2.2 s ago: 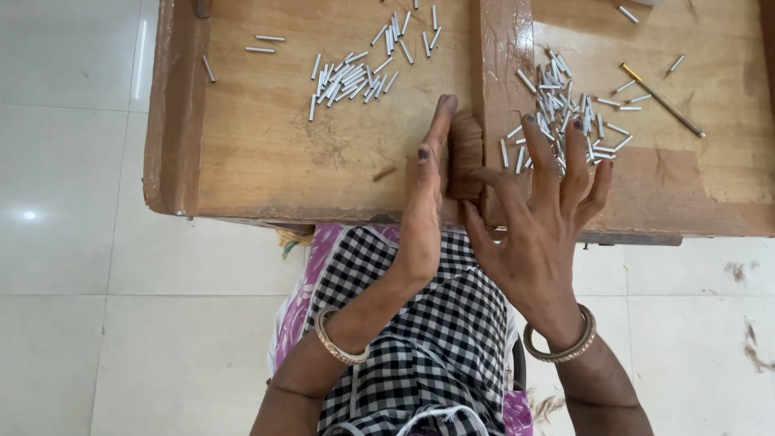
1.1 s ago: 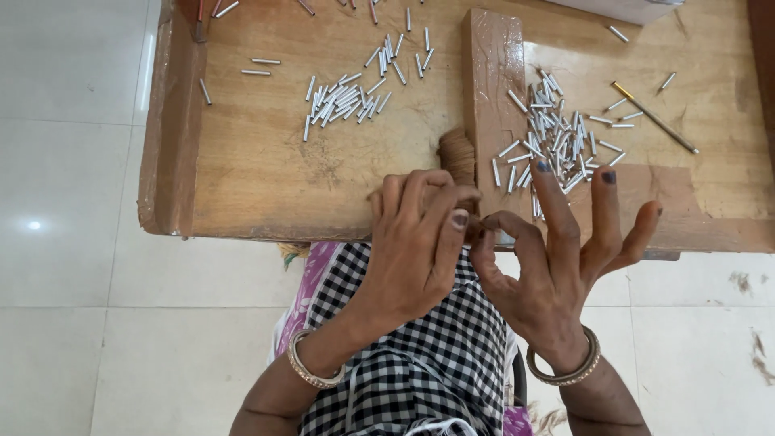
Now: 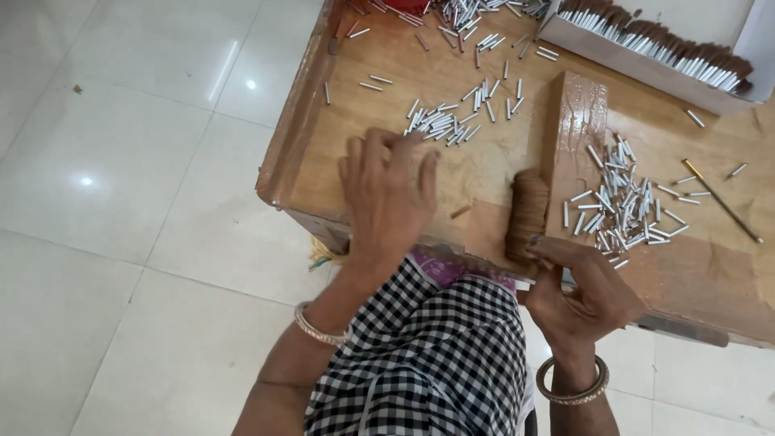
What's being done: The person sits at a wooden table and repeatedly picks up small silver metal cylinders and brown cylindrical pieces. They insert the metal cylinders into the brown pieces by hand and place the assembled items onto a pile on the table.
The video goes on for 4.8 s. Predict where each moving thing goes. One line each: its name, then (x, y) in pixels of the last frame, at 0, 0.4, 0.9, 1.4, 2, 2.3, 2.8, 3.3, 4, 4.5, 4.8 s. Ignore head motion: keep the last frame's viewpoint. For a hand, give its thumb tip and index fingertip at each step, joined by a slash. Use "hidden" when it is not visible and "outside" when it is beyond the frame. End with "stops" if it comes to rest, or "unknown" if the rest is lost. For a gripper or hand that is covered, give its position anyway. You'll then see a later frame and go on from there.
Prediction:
small silver metal tube: hidden (525, 252) (533, 261) (523, 251) (520, 250) (518, 249) (526, 266) (523, 268) (527, 271) hidden hidden
left hand: (431, 157)/(419, 136) (499, 244)/(508, 234) (515, 251)/(520, 248) (506, 237)/(510, 237) (507, 244)/(509, 238) (499, 243)/(507, 240) (498, 256)/(520, 253) (498, 256)/(515, 261) (499, 265)/(515, 267) (518, 245)/(526, 201) (525, 234)/(528, 217)
right hand: (556, 252)/(544, 245) (548, 252)/(551, 247) (558, 260)/(558, 262) (552, 259)/(549, 244) (537, 248)/(533, 243) (529, 254)/(553, 243) (550, 268)/(542, 262) (541, 269)/(538, 268) (549, 265)/(543, 270) (535, 235)/(540, 230) (540, 235)/(547, 228)

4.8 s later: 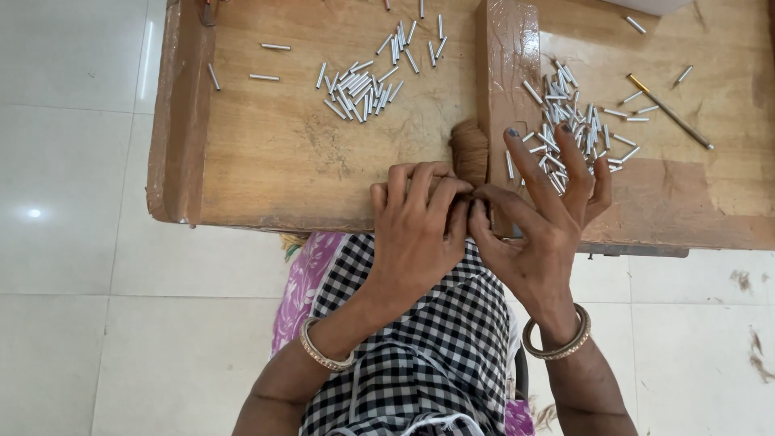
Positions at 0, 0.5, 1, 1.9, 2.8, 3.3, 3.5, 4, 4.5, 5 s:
small silver metal tube: hidden hidden hidden (455, 236) (454, 231) (439, 227) (436, 227) (427, 226) (452, 247) (458, 246)
tuft of brown bristles: hidden (484, 228) (462, 238) hidden hidden hidden hidden hidden hidden hidden
left hand: (463, 206)/(462, 187) (473, 229)/(468, 218) (455, 248)/(452, 236) (427, 235)/(437, 220) (424, 230)/(435, 215) (411, 228)/(417, 213) (416, 228)/(413, 215) (410, 230)/(412, 220) (431, 236)/(437, 239) (432, 238)/(443, 243)
right hand: (477, 205)/(482, 196) (487, 230)/(501, 215) (490, 227)/(476, 225) (472, 231)/(475, 229) (476, 239)/(476, 215) (465, 228)/(452, 211) (458, 224)/(442, 213) (443, 229)/(457, 207) (476, 239)/(470, 237) (481, 246)/(474, 238)

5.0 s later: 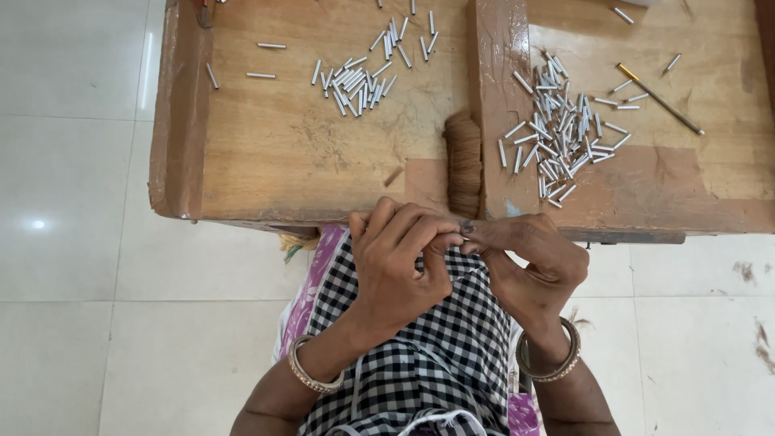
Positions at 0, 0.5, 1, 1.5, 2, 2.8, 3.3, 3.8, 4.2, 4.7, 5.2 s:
small silver metal tube: hidden hidden hidden hidden hidden hidden hidden (468, 238) (463, 233) (455, 222) (460, 230)
left hand: (438, 230)/(449, 234) (431, 243)/(448, 249) (456, 237)/(439, 180) (462, 202)/(462, 180) (477, 223)/(475, 213) (328, 128)/(339, 111) (329, 123)/(323, 113) (455, 231)/(450, 226) (446, 224)/(444, 213) (426, 227)/(442, 209) (432, 225)/(440, 216)
right hand: (486, 237)/(479, 229) (482, 240)/(474, 246) (475, 198)/(474, 194) (486, 207)/(495, 196) (481, 230)/(500, 204) (497, 218)/(486, 218) (488, 224)/(479, 225) (481, 232)/(491, 230) (503, 224)/(491, 226) (487, 227)/(476, 218) (495, 222)/(485, 215)

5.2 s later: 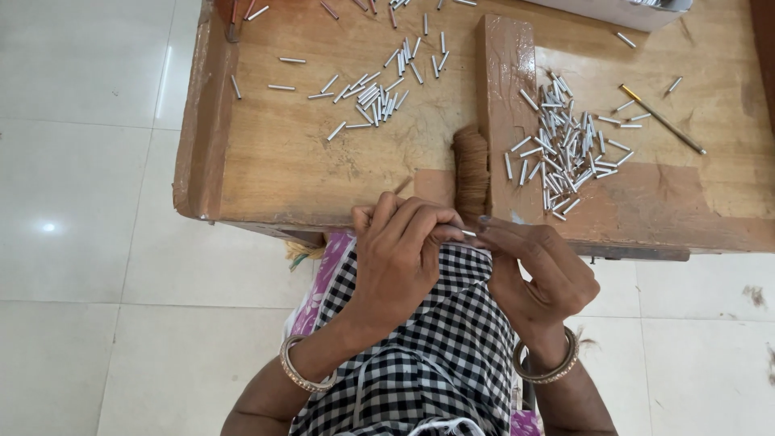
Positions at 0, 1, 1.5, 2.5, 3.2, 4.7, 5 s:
small silver metal tube: (335, 131) (335, 131) (335, 131) (335, 131) (462, 236) (455, 235) (465, 238)
left hand: (440, 228)/(449, 219) (466, 218)/(467, 191) (483, 228)/(476, 210) (348, 145)/(334, 126) (448, 231)/(450, 228) (440, 233)/(444, 224) (445, 233)/(453, 232)
right hand: (501, 226)/(492, 218) (479, 213)/(485, 206) (489, 229)/(503, 219) (500, 229)/(483, 223) (497, 232)/(489, 229) (482, 226)/(473, 225) (488, 234)/(482, 227)

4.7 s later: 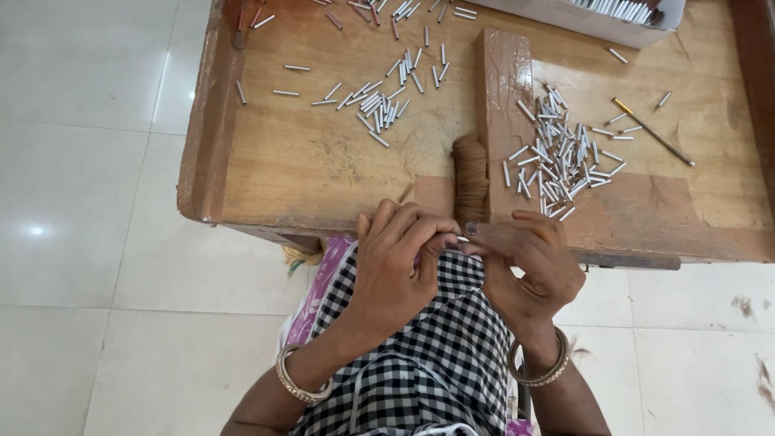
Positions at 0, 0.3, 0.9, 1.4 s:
small silver metal tube: (463, 240) (473, 242) (474, 249) (476, 250)
left hand: (446, 237)/(450, 229) (451, 237)/(459, 236) (443, 243)/(460, 245) (449, 241)/(460, 246)
right hand: (487, 231)/(479, 230) (493, 239)/(488, 232) (498, 242)/(492, 243) (503, 243)/(496, 242)

